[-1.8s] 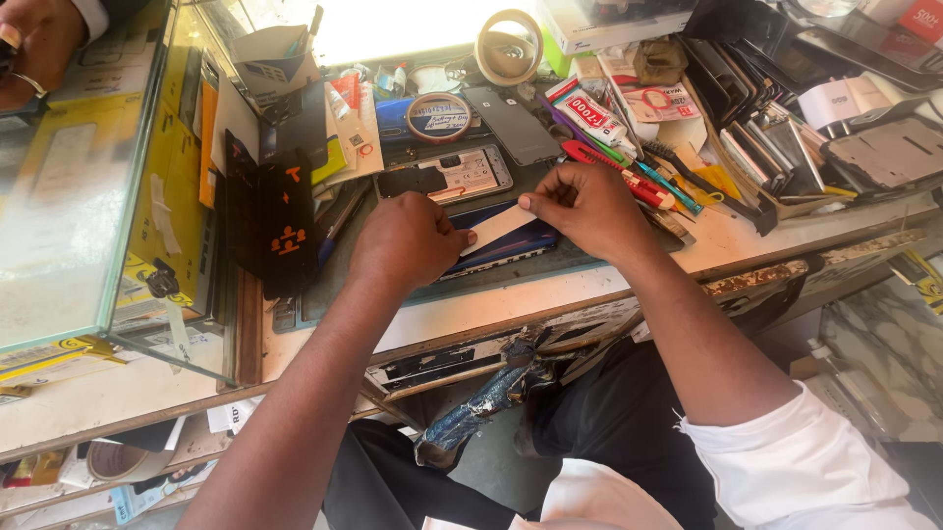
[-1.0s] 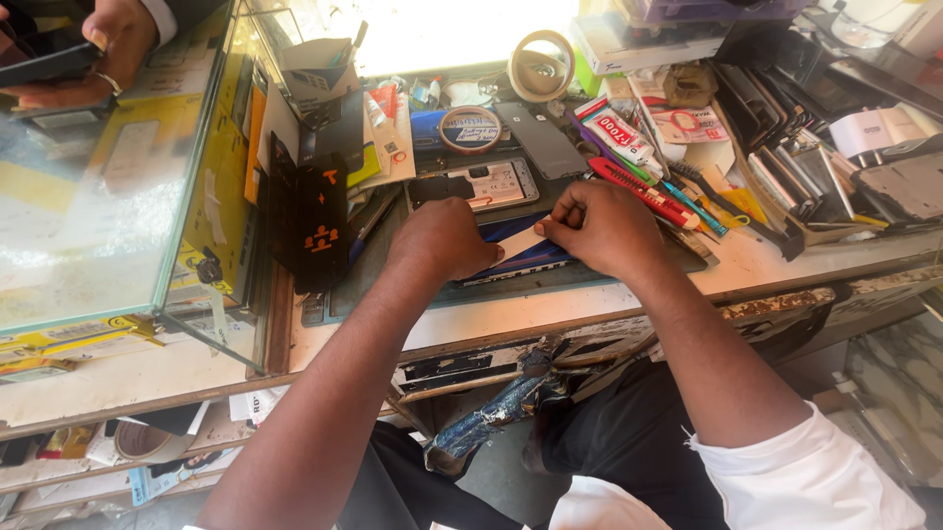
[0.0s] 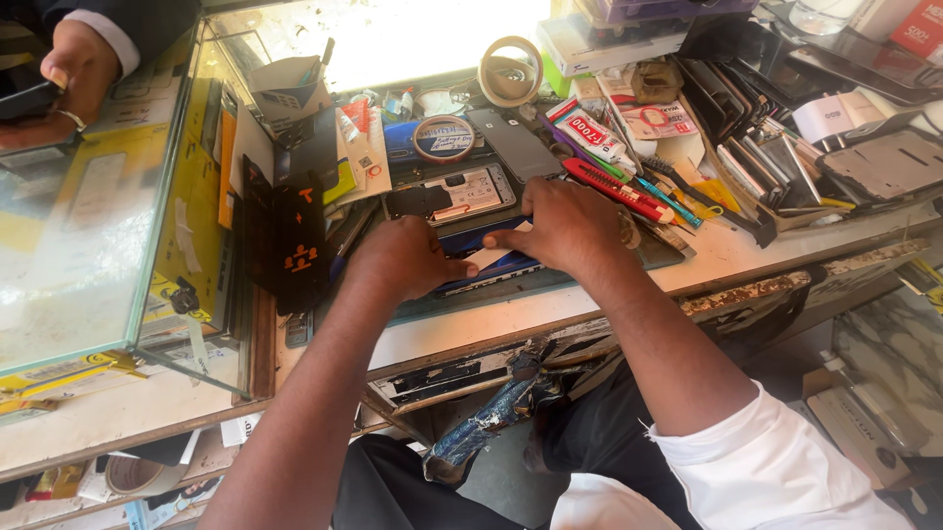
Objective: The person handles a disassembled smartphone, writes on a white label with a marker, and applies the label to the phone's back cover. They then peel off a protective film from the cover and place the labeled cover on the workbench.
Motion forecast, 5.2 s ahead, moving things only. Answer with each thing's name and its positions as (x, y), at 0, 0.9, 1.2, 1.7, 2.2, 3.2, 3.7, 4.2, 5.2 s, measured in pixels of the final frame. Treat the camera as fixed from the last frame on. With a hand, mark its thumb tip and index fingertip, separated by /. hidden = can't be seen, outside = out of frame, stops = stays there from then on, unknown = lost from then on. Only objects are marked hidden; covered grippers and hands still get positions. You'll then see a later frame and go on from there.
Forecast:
blue permanent marker: hidden hidden hidden hidden hidden (471, 125) (483, 158) (524, 179) (579, 201)
left hand: (474, 278)/(431, 276) (434, 283)/(414, 278) (432, 224)/(410, 221) (440, 224)/(420, 224) (272, 146)/(275, 139) (464, 144)/(454, 119) (468, 180)/(462, 161) (506, 196)/(505, 172) (476, 309)/(487, 211)
right hand: (485, 247)/(533, 216) (579, 208)/(580, 203) (697, 156)/(700, 158) (661, 176)/(670, 166) (626, 196)/(633, 203) (505, 262)/(513, 242) (490, 291)/(472, 272) (531, 205)/(540, 179) (567, 212)/(587, 192)

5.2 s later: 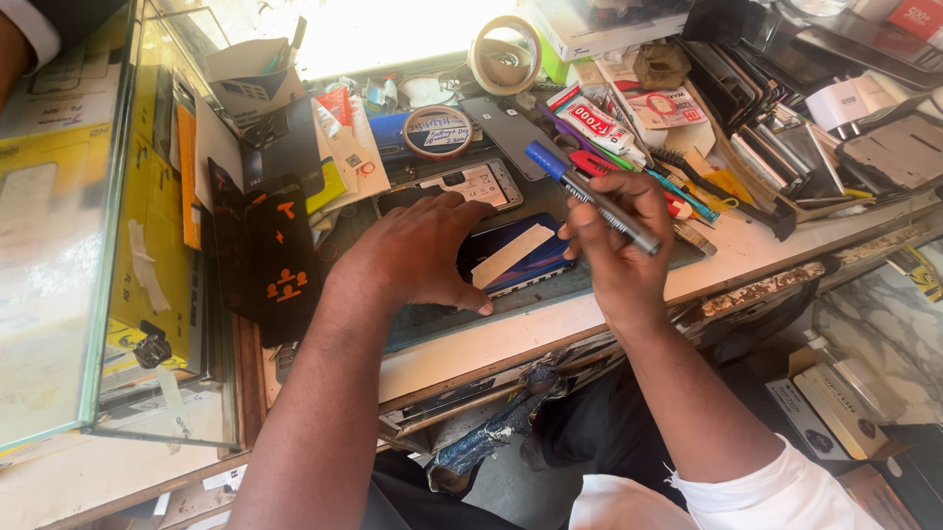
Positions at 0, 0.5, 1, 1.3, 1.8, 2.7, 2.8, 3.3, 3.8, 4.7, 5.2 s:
white tape label: (513, 255) (506, 254) (498, 239) (504, 229) (513, 230) hidden hidden hidden hidden hidden hidden
blue phone back cover: (511, 255) (503, 253) (503, 240) (504, 232) (511, 233) (500, 223) (496, 219) (488, 205) (481, 188) (469, 155) (469, 206)
blue permanent marker: (592, 199) (577, 212) (561, 252) (553, 256) (518, 264) (604, 204) (605, 203) (610, 195) (622, 192) (608, 186) (629, 188)
left hand: (482, 318)/(487, 210) (470, 303)/(470, 245) (478, 272)/(472, 214) (480, 263)/(469, 211) (473, 274)/(462, 218) (467, 239)/(458, 219) (470, 227)/(455, 217) (453, 201)/(443, 198) (439, 189)/(440, 167) (426, 160)/(426, 145) (431, 167)/(451, 165)
right hand: (581, 211)/(599, 188) (541, 236)/(546, 206) (530, 288)/(542, 267) (522, 289)/(533, 271) (492, 294)/(506, 274) (552, 236)/(587, 214) (552, 238)/(589, 215) (568, 232)/(596, 204) (584, 231)/(608, 204) (573, 231)/(591, 207) (583, 228)/(606, 205)

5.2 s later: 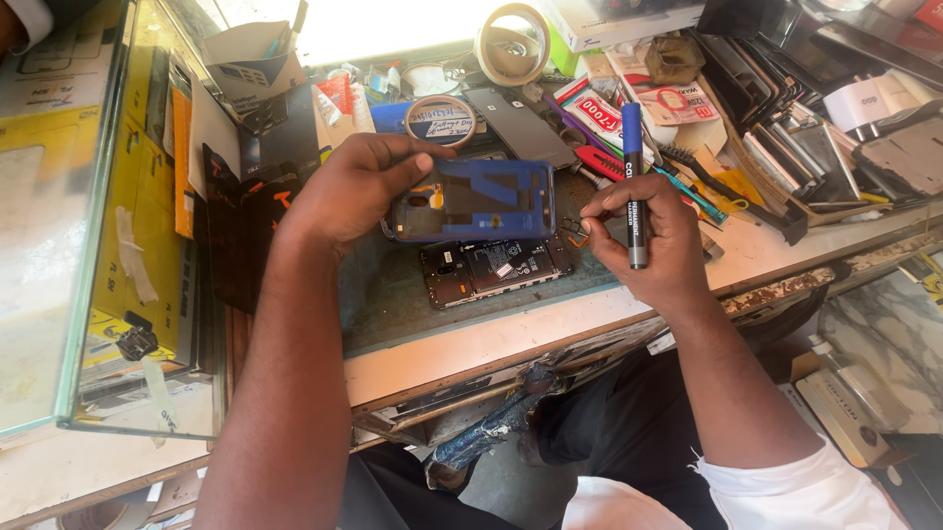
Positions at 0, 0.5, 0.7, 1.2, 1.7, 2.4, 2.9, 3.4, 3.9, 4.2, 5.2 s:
blue phone back cover: (470, 200) (478, 222) (483, 233) (494, 246) (499, 249) (502, 246) (500, 247) (501, 243) (504, 240) (512, 252) (503, 263)
blue permanent marker: (635, 185) (631, 178) (600, 170) (570, 152) (551, 162) (565, 172) (562, 185) (553, 183) (550, 170) (547, 171) (493, 135)
left hand: (433, 159)/(454, 158) (433, 164)/(459, 164) (463, 195)/(471, 181) (471, 206)/(491, 183) (488, 203)/(500, 185) (491, 201)/(506, 185) (490, 200)/(503, 185) (493, 199)/(501, 187) (494, 198)/(499, 189) (496, 211)/(500, 200) (473, 228)/(478, 221)
right hand: (587, 226)/(611, 202) (584, 221)/(609, 195) (554, 219)/(575, 190) (530, 207)/(545, 172) (514, 207)/(529, 174) (522, 203)/(543, 182) (521, 209)/(543, 194) (524, 208)/(539, 193) (518, 199)/(536, 182) (523, 212)/(537, 188) (506, 142)/(513, 127)

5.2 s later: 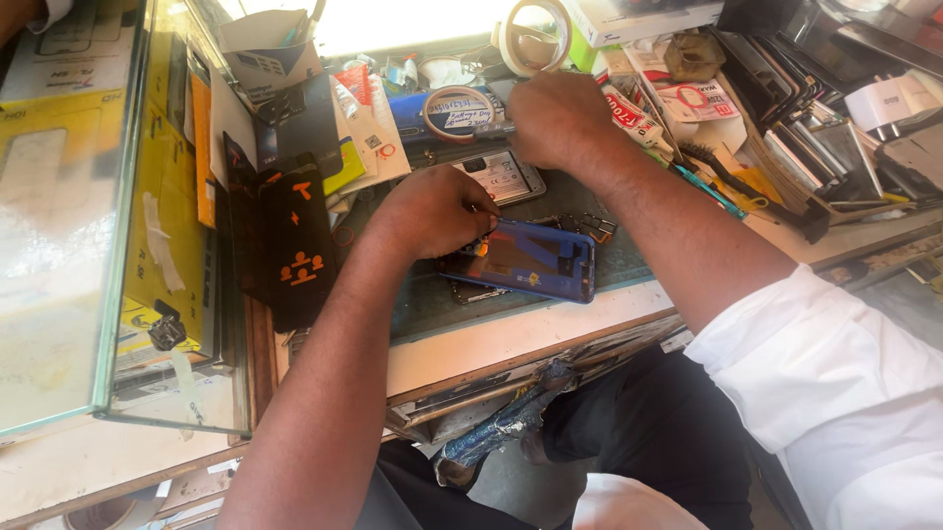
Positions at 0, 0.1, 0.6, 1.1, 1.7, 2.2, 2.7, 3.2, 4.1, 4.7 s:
blue phone back cover: (519, 259) (521, 260) (519, 260) (520, 229) (493, 198) (507, 186) (507, 186) (507, 186) (488, 194) (490, 190)
blue permanent marker: (508, 130) (509, 128) (494, 120) (547, 143) (517, 160) (551, 133) (557, 132) (576, 114) (507, 172) (547, 152)
left hand: (487, 223)/(491, 217) (486, 222)/(492, 218) (488, 222)/(491, 219) (491, 198)/(484, 196) (459, 172)/(446, 164) (455, 160)/(439, 151) (505, 215)/(489, 199) (505, 233)/(492, 216) (448, 188)/(433, 169) (451, 166)/(445, 165)
right hand: (521, 137)/(528, 122) (513, 138)/(518, 125) (491, 145)/(504, 121) (533, 180)/(532, 166) (514, 180)/(518, 164) (523, 139)/(528, 128) (533, 136)/(532, 123) (540, 119)/(529, 132) (516, 188)/(519, 171) (526, 170)/(535, 151)

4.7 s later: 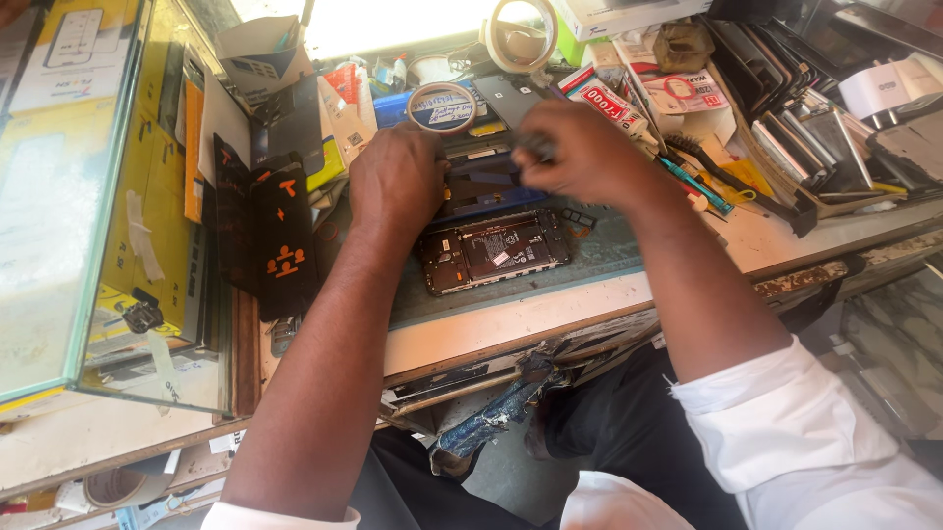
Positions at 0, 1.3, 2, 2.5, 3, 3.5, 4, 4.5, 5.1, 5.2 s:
white tape label: hidden hidden hidden hidden (537, 218) (517, 225) stops
blue phone back cover: (480, 185) (474, 170) (489, 181) (520, 208) (537, 228) (528, 238) stops
blue permanent marker: (536, 147) (574, 158) (585, 124) (612, 180) (606, 224) (562, 152) (597, 159) (605, 161) (617, 129) (619, 135)
left hand: (443, 162)/(438, 162) (423, 144)/(417, 144) (442, 151)/(436, 146) (472, 223)/(472, 215) (484, 271)/(493, 248) (540, 201)/(537, 169) (553, 178)/(548, 185) (567, 195)/(554, 204) (503, 180)/(477, 159) (506, 230)/(475, 172)
right hand: (515, 166)/(524, 146) (573, 190)/(576, 168) (547, 155)/(539, 126) (573, 211)/(574, 193) (585, 259)/(574, 223) (538, 163)/(488, 137) (568, 128)/(509, 150) (587, 124)/(532, 166) (656, 89)/(561, 112) (639, 106)/(566, 109)

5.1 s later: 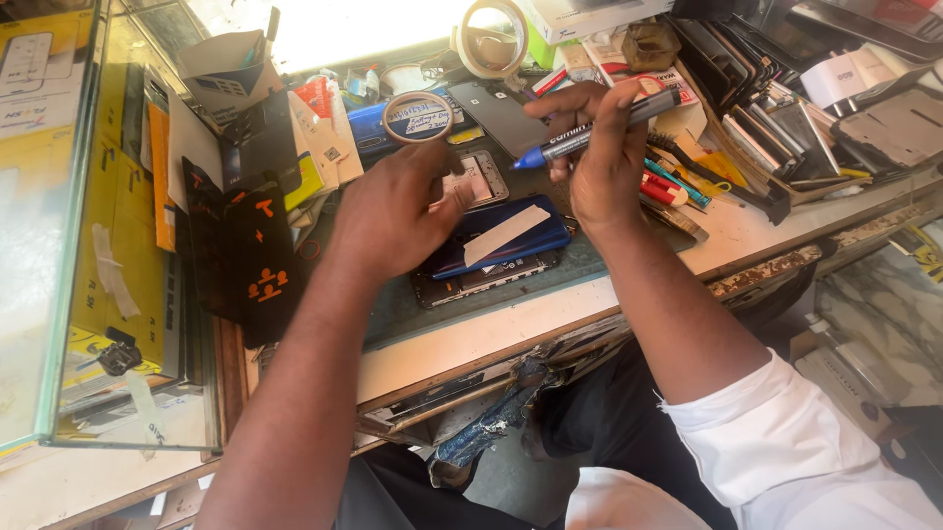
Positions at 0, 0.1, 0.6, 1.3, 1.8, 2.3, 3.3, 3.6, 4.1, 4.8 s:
blue permanent marker: (595, 130) (598, 136) (575, 142) (553, 220) (549, 229) (542, 229) (550, 220) (550, 217) (564, 201) (551, 213)
left hand: (485, 186)/(457, 166) (492, 236)/(456, 180) (485, 282)/(454, 237) (509, 311)/(462, 230) (499, 317)/(462, 230) stops
right hand: (631, 89)/(538, 116) (616, 106)/(543, 112) (530, 151)/(529, 123) (514, 248)/(511, 237) (514, 256)/(514, 248) (513, 256)/(510, 254) (518, 245)/(521, 242) (516, 244)/(520, 243) (529, 229)/(531, 227) (518, 241)/(521, 238)

